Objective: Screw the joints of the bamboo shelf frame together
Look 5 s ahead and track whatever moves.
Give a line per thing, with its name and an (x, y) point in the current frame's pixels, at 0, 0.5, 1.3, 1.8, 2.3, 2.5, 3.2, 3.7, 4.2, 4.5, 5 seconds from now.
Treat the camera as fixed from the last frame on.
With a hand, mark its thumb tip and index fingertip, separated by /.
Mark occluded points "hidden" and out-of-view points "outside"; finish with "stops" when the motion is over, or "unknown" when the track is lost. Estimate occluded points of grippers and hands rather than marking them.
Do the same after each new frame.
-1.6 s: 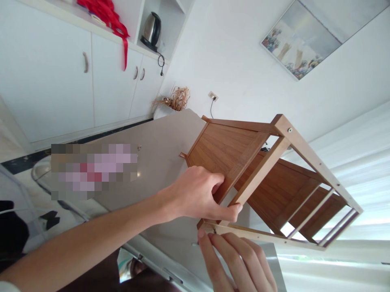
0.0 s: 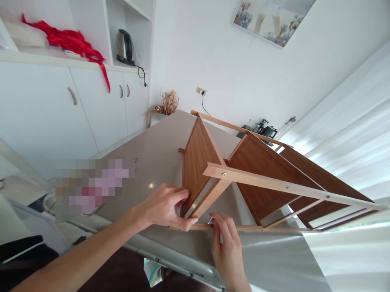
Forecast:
bamboo shelf frame: (259, 174) (255, 180) (240, 174) (236, 171) (231, 170) (229, 169) (228, 169) (229, 168) (228, 168) stops
metal hex key: (211, 221) (193, 214) (192, 214) (176, 228) (179, 223) (178, 224) (179, 221) (177, 224) (176, 228) (176, 227) (178, 223)
left hand: (190, 217)/(180, 208) (178, 215)/(176, 202) (167, 217)/(172, 205) (169, 217)/(175, 201) stops
right hand: (217, 227)/(210, 218) (202, 220)/(193, 214) (199, 219)/(193, 212) (187, 239)/(178, 231) (186, 232)/(179, 224) (186, 232)/(177, 225) (185, 235)/(177, 225) (185, 229)/(181, 227) (185, 233)/(179, 231) (188, 237)/(178, 228) (186, 234)/(179, 224)

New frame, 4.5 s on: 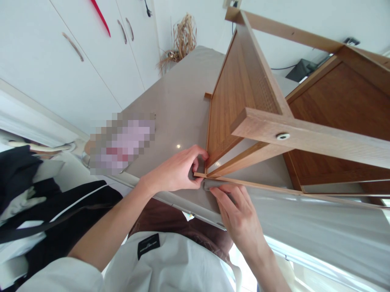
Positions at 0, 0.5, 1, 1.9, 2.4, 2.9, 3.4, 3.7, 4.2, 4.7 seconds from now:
bamboo shelf frame: (297, 115) (294, 113) (290, 113) (290, 113) (290, 112) (286, 111) stops
right hand: (223, 200)/(211, 191) (221, 197)/(212, 187) (219, 193)/(212, 187) (220, 197)/(212, 189) (220, 195)/(209, 187) (219, 195)/(210, 187) (217, 193)/(212, 188) (217, 192)/(213, 189) (220, 194)/(213, 191) (220, 196)/(211, 188)

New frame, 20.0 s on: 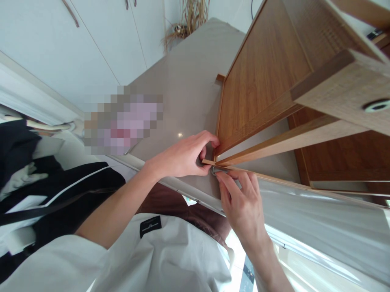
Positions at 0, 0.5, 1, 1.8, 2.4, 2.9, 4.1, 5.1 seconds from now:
bamboo shelf frame: (313, 93) (308, 94) (298, 93) (303, 89) (311, 93) (306, 90) (299, 91) (318, 91)

